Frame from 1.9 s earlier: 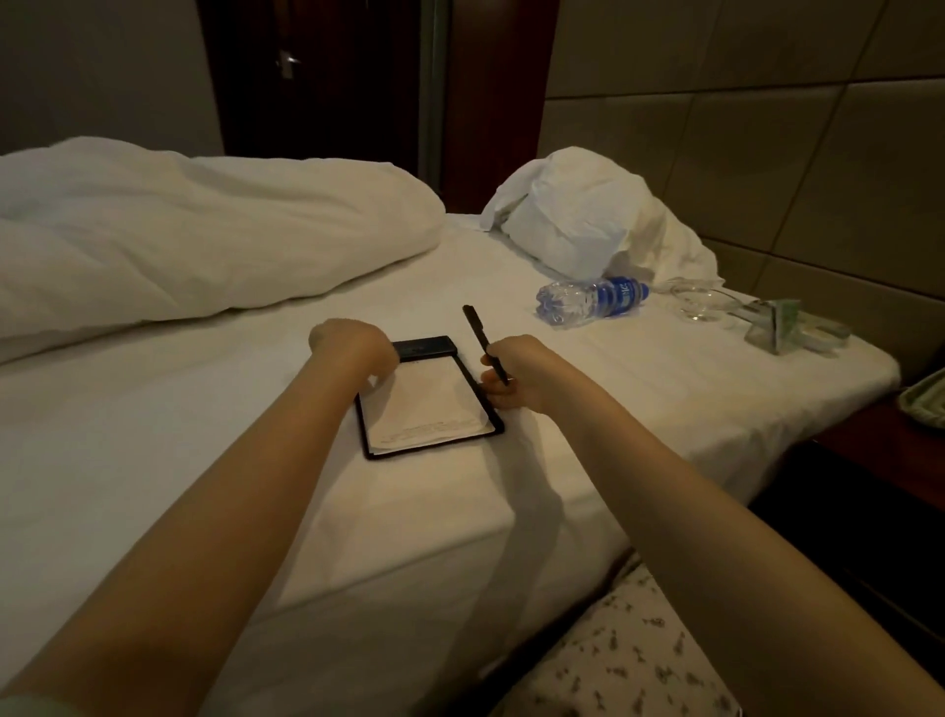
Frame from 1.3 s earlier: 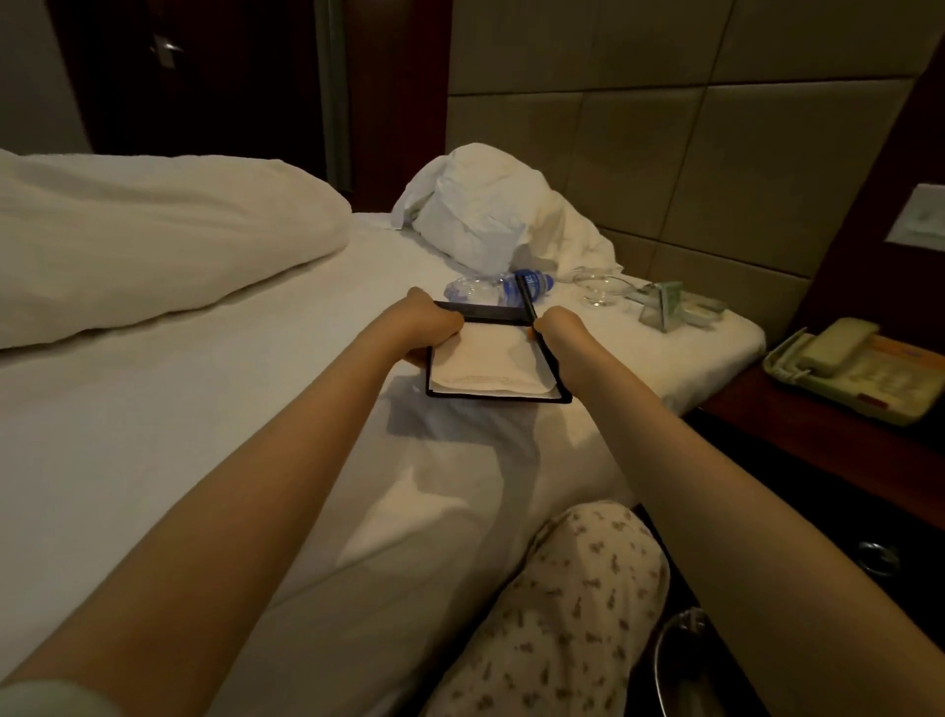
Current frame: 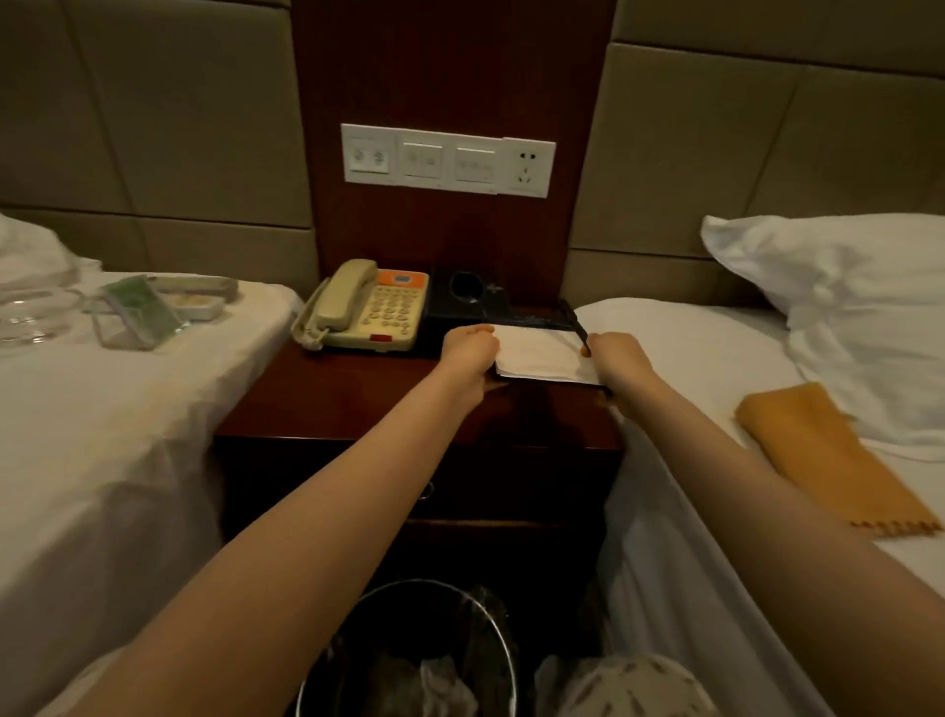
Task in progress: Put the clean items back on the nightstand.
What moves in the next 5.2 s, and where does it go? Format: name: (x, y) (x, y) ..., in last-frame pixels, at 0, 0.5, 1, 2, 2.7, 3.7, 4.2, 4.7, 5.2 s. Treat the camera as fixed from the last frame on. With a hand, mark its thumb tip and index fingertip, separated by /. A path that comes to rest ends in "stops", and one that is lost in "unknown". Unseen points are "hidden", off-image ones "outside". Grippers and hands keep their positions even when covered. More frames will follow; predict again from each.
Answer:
notepad in black holder: (542, 350) (568, 350) (549, 333) (540, 328) (536, 331) (546, 339) stops
black pen: (576, 325) (598, 327) (573, 310) (548, 328) (538, 332) (546, 337) stops
left hand: (490, 347)/(494, 330) (538, 351)/(550, 344) (540, 351)/(546, 339) (535, 356)/(533, 355) (536, 345)/(540, 342) (359, 323)/(360, 295) (66, 325)/(64, 289) outside outside
right hand: (594, 358)/(580, 363) (614, 346)/(608, 349) (589, 321)/(584, 329) (568, 327)/(571, 331) (563, 337)/(556, 338) (426, 298)/(411, 293) (188, 323)/(172, 312) outside outside

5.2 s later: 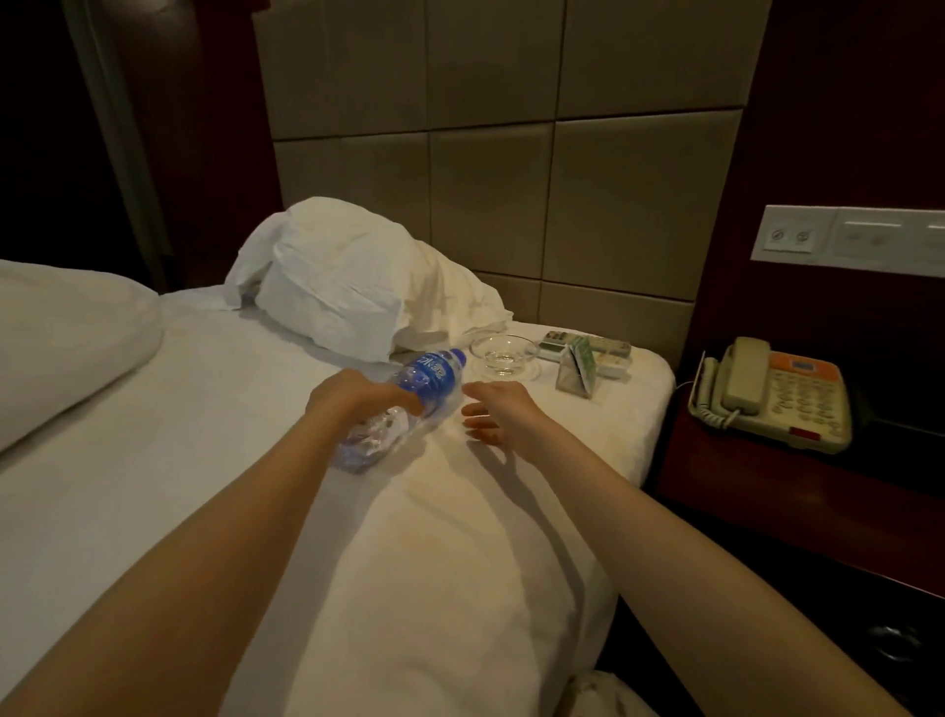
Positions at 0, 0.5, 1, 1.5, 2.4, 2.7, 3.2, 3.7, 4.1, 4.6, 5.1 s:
water bottle with blue label: (402, 405) (575, 360) (777, 371) outside outside outside outside stops
clear glass ashtray: (503, 353) (503, 353) (503, 353) (503, 353) (503, 353) (503, 353) (503, 353) (503, 353) (503, 353) (507, 358) (590, 350)
acrylic stand with green card: (577, 367) (577, 367) (577, 367) (577, 367) (577, 367) (577, 367) (577, 367) (577, 367) (577, 367) (580, 366) (679, 348)
left hand: (422, 408)/(378, 406) (590, 358)/(562, 370) (769, 367)/(763, 385) outside outside outside (842, 362)/(837, 371) (589, 343)/(584, 350) (501, 344)/(482, 345) (500, 366)/(479, 353) (570, 360)/(560, 346)
right hand: (459, 387)/(464, 397) (575, 333)/(592, 344) (770, 361)/(827, 334) outside outside outside (864, 424)/(892, 404) (637, 401)/(669, 366) (586, 386)/(624, 337) (576, 385)/(605, 343) (660, 366)/(718, 327)

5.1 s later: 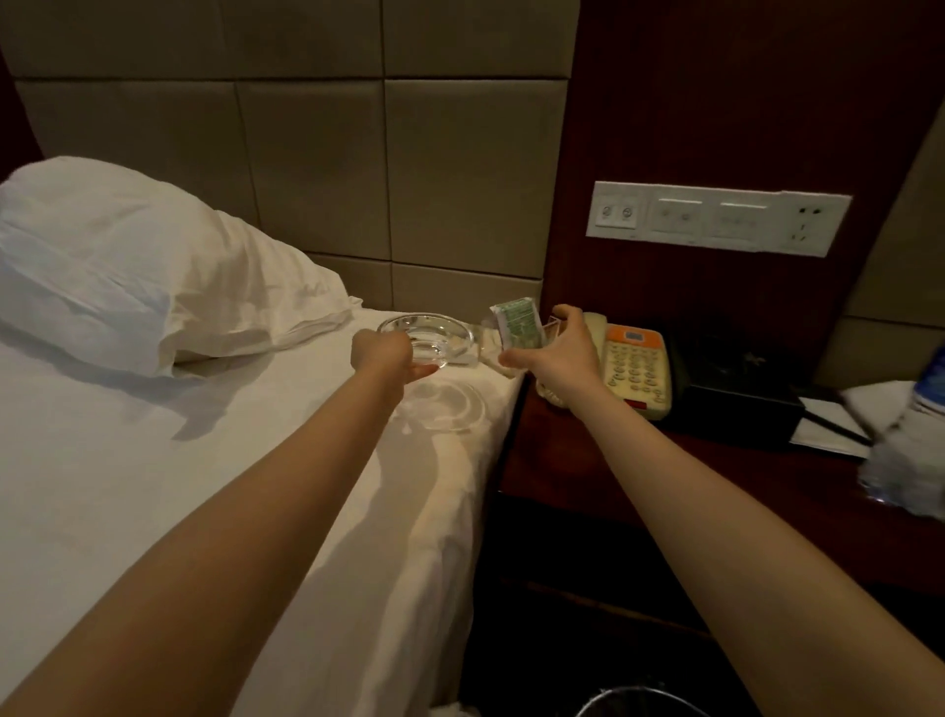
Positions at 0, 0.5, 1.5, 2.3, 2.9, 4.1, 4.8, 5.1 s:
clear glass ashtray: (427, 340) (621, 383) (729, 455) (739, 459) stops
acrylic stand with green card: (515, 331) (761, 377) (833, 457) (822, 450) (832, 456) stops
white remote control: (450, 350) (450, 350) (450, 350) (450, 350) (450, 350) (436, 349) (490, 364) (535, 406)
gray remote control: (440, 329) (440, 329) (440, 329) (440, 329) (440, 329) (455, 341) (543, 346) (604, 389)
left hand: (405, 354)/(397, 337) (593, 385)/(581, 369) (684, 441)/(670, 426) (681, 415)/(661, 415) (472, 343)/(465, 341) (437, 328)/(427, 344) (467, 358)/(486, 362) (514, 389)/(520, 391)
right hand: (498, 353)/(553, 306) (733, 389)/(819, 358) (793, 466)/(882, 458) (831, 458)/(859, 416) (592, 353)/(581, 336) (439, 334)/(467, 343) (536, 331)/(558, 356) (595, 373)/(629, 394)

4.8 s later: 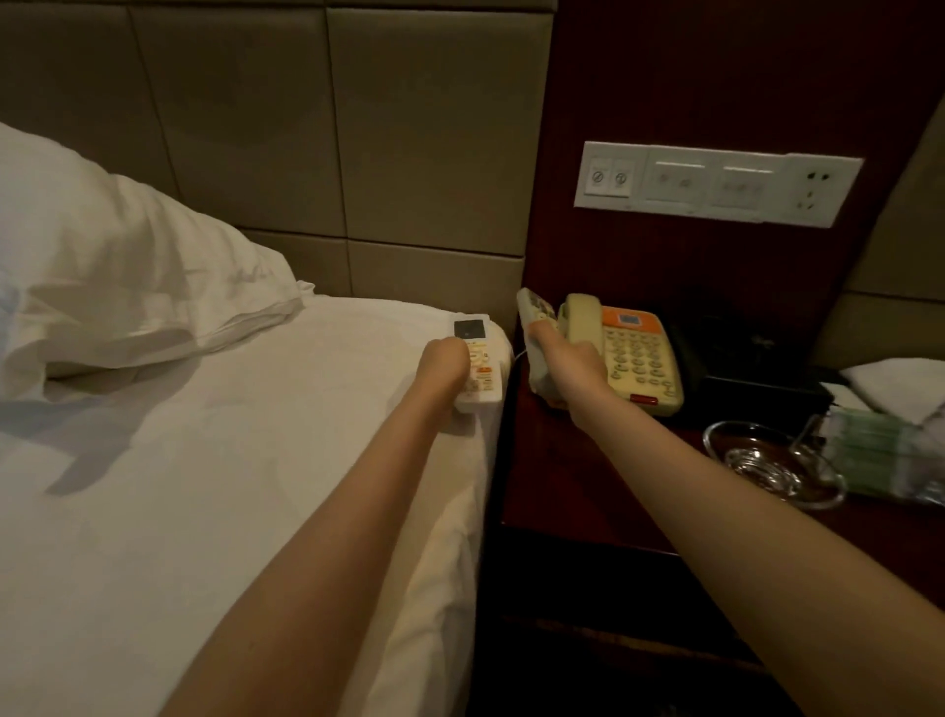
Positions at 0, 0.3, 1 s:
white remote control: (475, 361) (527, 406) (587, 453)
gray remote control: (539, 337) (614, 387) (672, 467)
left hand: (449, 356)/(471, 359) (508, 391)/(512, 391) (589, 453)/(589, 440)
right hand: (532, 320)/(553, 347) (605, 369)/(639, 389) (669, 461)/(711, 441)

